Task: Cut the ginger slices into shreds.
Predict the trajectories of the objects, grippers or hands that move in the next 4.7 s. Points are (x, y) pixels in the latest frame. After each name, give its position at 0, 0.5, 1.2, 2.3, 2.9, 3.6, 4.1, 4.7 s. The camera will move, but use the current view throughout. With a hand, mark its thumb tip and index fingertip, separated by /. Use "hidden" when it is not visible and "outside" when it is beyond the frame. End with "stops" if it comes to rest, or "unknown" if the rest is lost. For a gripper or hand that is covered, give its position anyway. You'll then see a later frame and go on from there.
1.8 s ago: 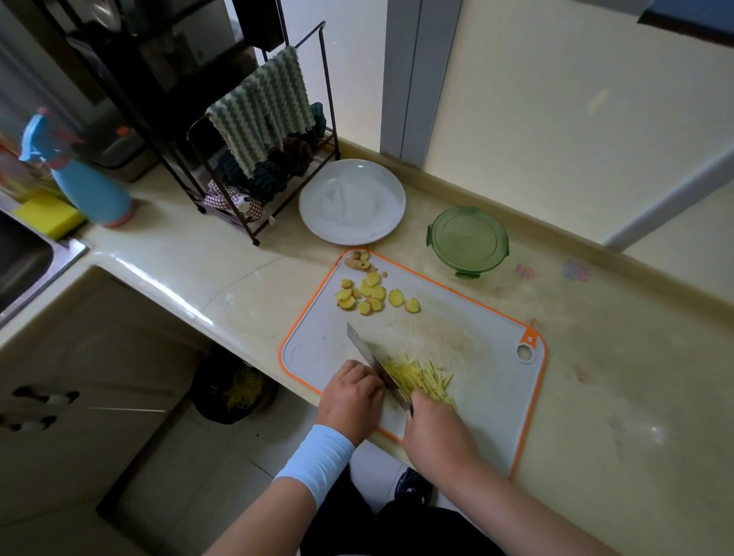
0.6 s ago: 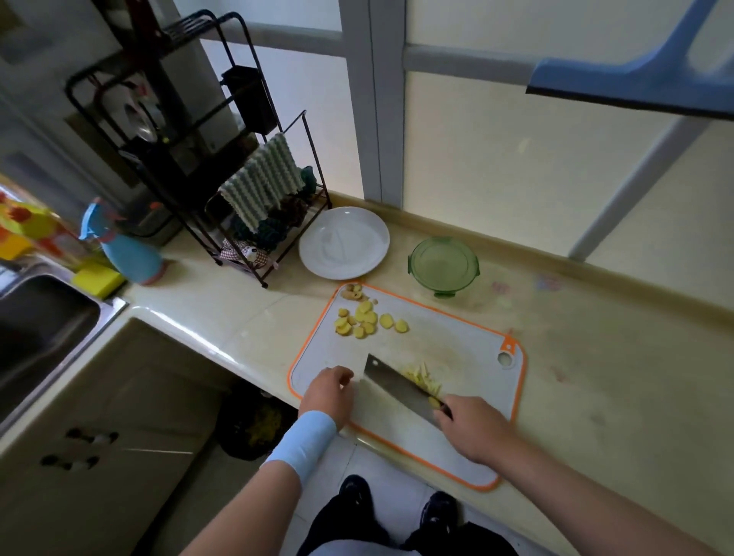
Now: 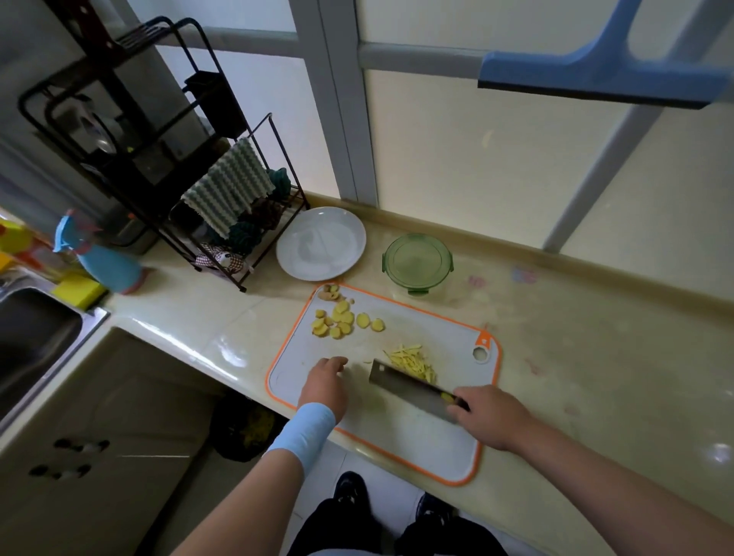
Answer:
cleaver with black handle: (415, 391) (384, 381) (409, 372) (446, 350) (455, 355) stops
bunch of ginger slices: (334, 321) (334, 321) (334, 321) (334, 321) (344, 318) (333, 323) (331, 327) (316, 363)
left hand: (330, 385)/(344, 358) (328, 360)/(340, 345) (346, 333)/(362, 318) (404, 357)/(415, 353) (342, 324)/(352, 312) (318, 330)/(322, 317) (307, 349)/(313, 344) (306, 367)/(310, 357)
right hand: (449, 406)/(468, 415) (415, 397)/(429, 409) (433, 389)/(446, 404) (475, 367)/(479, 356) (382, 325)/(379, 317) (345, 324)/(340, 322) (336, 347)/(329, 346) (315, 357)/(311, 353)

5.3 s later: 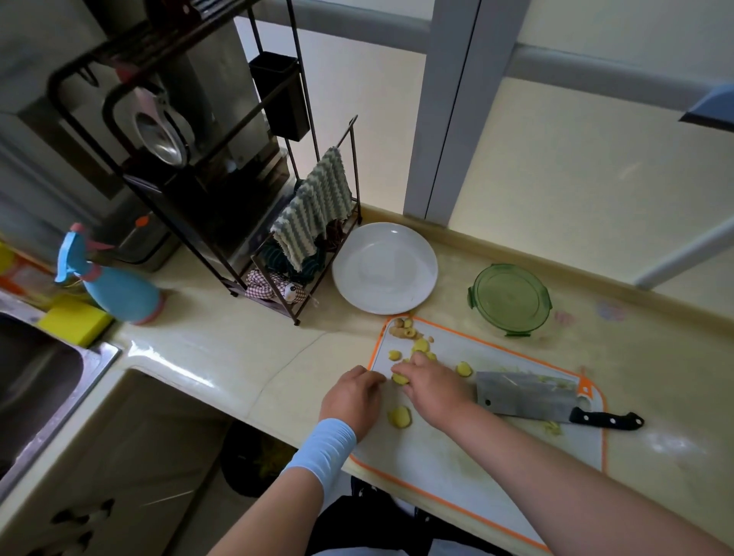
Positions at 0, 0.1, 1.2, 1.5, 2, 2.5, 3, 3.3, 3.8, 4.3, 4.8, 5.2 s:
left hand: (375, 382)/(385, 374) (375, 379)/(386, 369) (413, 418)/(405, 403) (412, 415)/(405, 401) (372, 387)/(380, 371) (395, 384)/(398, 380) (397, 370)/(396, 369) (405, 370)/(406, 372) (416, 395)/(410, 379) (421, 421)/(412, 405) (411, 378)/(415, 368) (418, 373)/(412, 371)
right hand: (404, 383)/(393, 367) (402, 380)/(392, 367) (413, 413)/(412, 416) (413, 403)/(414, 398) (399, 382)/(398, 377) (409, 376)/(402, 372) (403, 367)/(402, 375) (417, 371)/(416, 375) (425, 402)/(431, 403) (423, 411)/(425, 421) (437, 382)/(424, 367) (437, 376)/(428, 365)

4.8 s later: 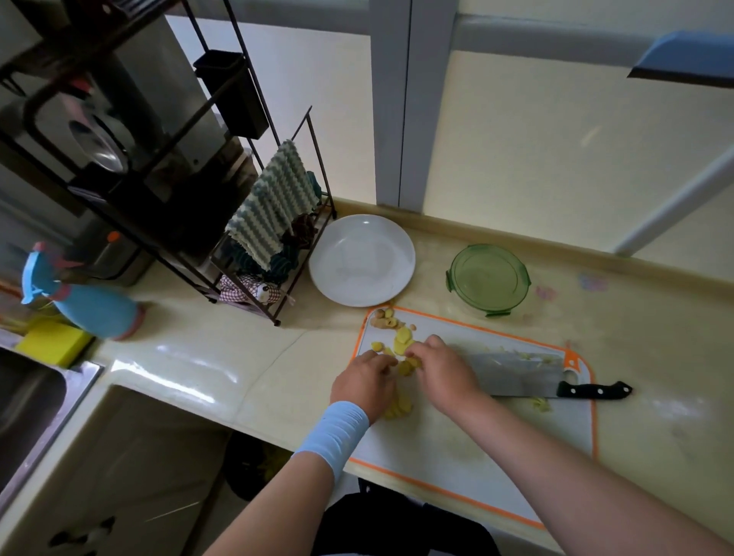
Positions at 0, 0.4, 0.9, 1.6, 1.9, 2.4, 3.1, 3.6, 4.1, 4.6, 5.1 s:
bunch of ginger slices: (398, 407) (398, 407) (397, 406) (403, 405) (410, 403) (404, 400) (400, 407) (414, 403) (414, 401) (404, 405) (404, 405)
round ginger slice: (448, 354) (448, 354) (448, 354) (448, 354) (448, 354) (448, 354) (448, 354) (448, 354) (443, 356) (438, 358) (431, 396)
left hand: (393, 368)/(398, 357) (401, 362)/(395, 361) (389, 379)/(389, 378) (403, 383)/(402, 378) (420, 401)/(409, 391) (409, 398)/(406, 387) (393, 364)/(399, 361) (421, 413)/(407, 406) (425, 404)/(413, 382) (402, 339)/(401, 326) (401, 328)/(403, 326)
right hand: (420, 369)/(407, 355) (420, 363)/(412, 353) (418, 399)/(416, 397) (412, 379)/(410, 382) (421, 397)/(416, 397) (419, 381)/(418, 386) (418, 377)/(417, 377) (426, 397)/(422, 398) (450, 369)/(436, 355) (446, 352)/(437, 347) (426, 397)/(433, 402)

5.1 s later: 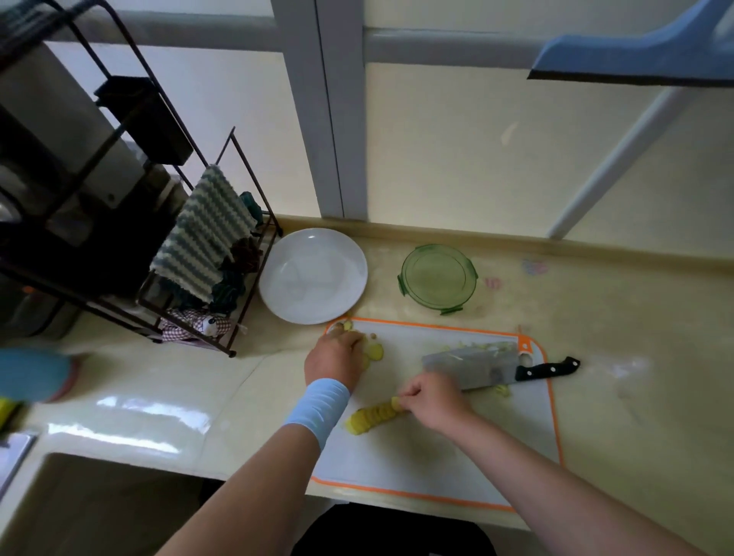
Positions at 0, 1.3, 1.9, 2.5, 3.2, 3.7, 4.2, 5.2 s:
bunch of ginger slices: (374, 415) (393, 407) (387, 412) (387, 412) (387, 412) (387, 412) (402, 405) (385, 412)
left hand: (360, 339)/(362, 337) (400, 405)/(391, 404) (353, 374)/(357, 365) (360, 365)/(357, 364) (381, 392)/(380, 384) (403, 392)/(401, 382) (413, 409)/(402, 394) (343, 361)/(345, 355)
right hand: (394, 404)/(401, 409) (410, 396)/(408, 392) (379, 353)/(380, 341) (389, 359)/(387, 357) (409, 397)/(409, 397) (418, 393)/(415, 394) (423, 402)/(416, 409) (350, 366)/(347, 355)

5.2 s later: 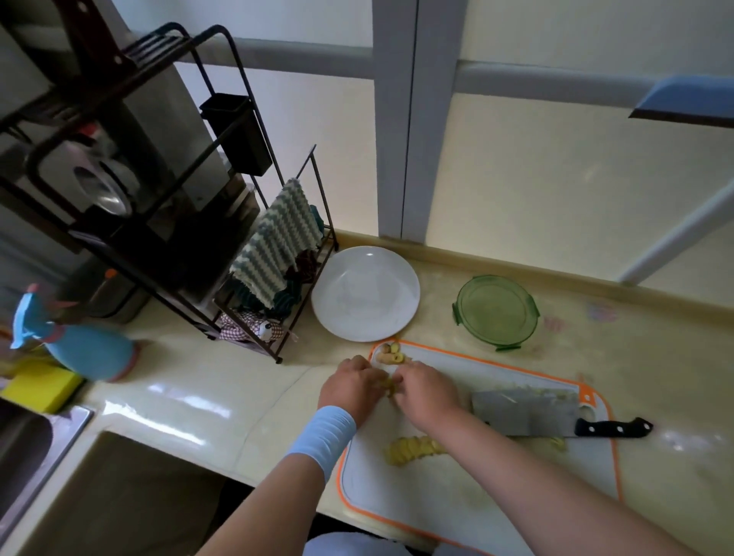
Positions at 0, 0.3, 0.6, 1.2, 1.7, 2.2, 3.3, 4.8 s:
bunch of ginger slices: (414, 449) (414, 449) (414, 449) (414, 449) (414, 449) (444, 433) (418, 448) (462, 446)
left hand: (388, 384)/(390, 378) (386, 375)/(384, 373) (391, 365)/(393, 355) (426, 374)/(430, 367) (456, 442)/(458, 425) (464, 435)/(449, 415) (392, 368)/(391, 364) (465, 448)/(451, 450)
right hand: (395, 390)/(392, 379) (393, 392)/(392, 382) (409, 397)/(407, 387) (459, 399)/(458, 394) (480, 447)/(486, 456) (470, 435)/(474, 456) (402, 377)/(398, 371) (478, 440)/(479, 442)

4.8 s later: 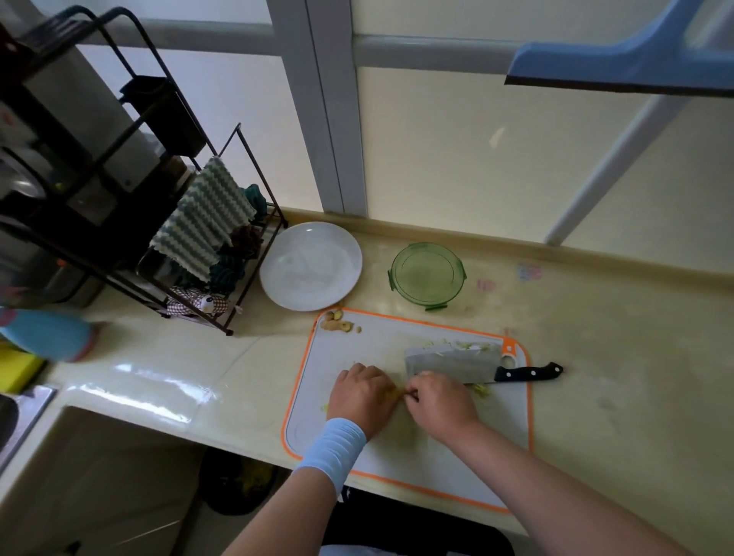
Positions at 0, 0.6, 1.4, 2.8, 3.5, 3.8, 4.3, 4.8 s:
cleaver with black handle: (468, 363) (472, 368) (407, 365) (392, 378) (394, 386) (384, 376) stops
bunch of ginger slices: (390, 395) (350, 404) (368, 401) (339, 403) stops
left hand: (395, 398)/(384, 401) (429, 384)/(432, 372) (395, 407)/(398, 401) (387, 425)/(403, 405) (385, 426)/(402, 405) (388, 419)/(402, 403) (388, 403)/(401, 401) (388, 402)/(399, 402)
right hand: (405, 390)/(408, 392) (530, 386)/(510, 370) (436, 397)/(431, 391) (424, 411)/(424, 405) (430, 415)/(428, 403) (417, 403)/(417, 399) (419, 406)/(421, 404) (420, 407)/(424, 409)

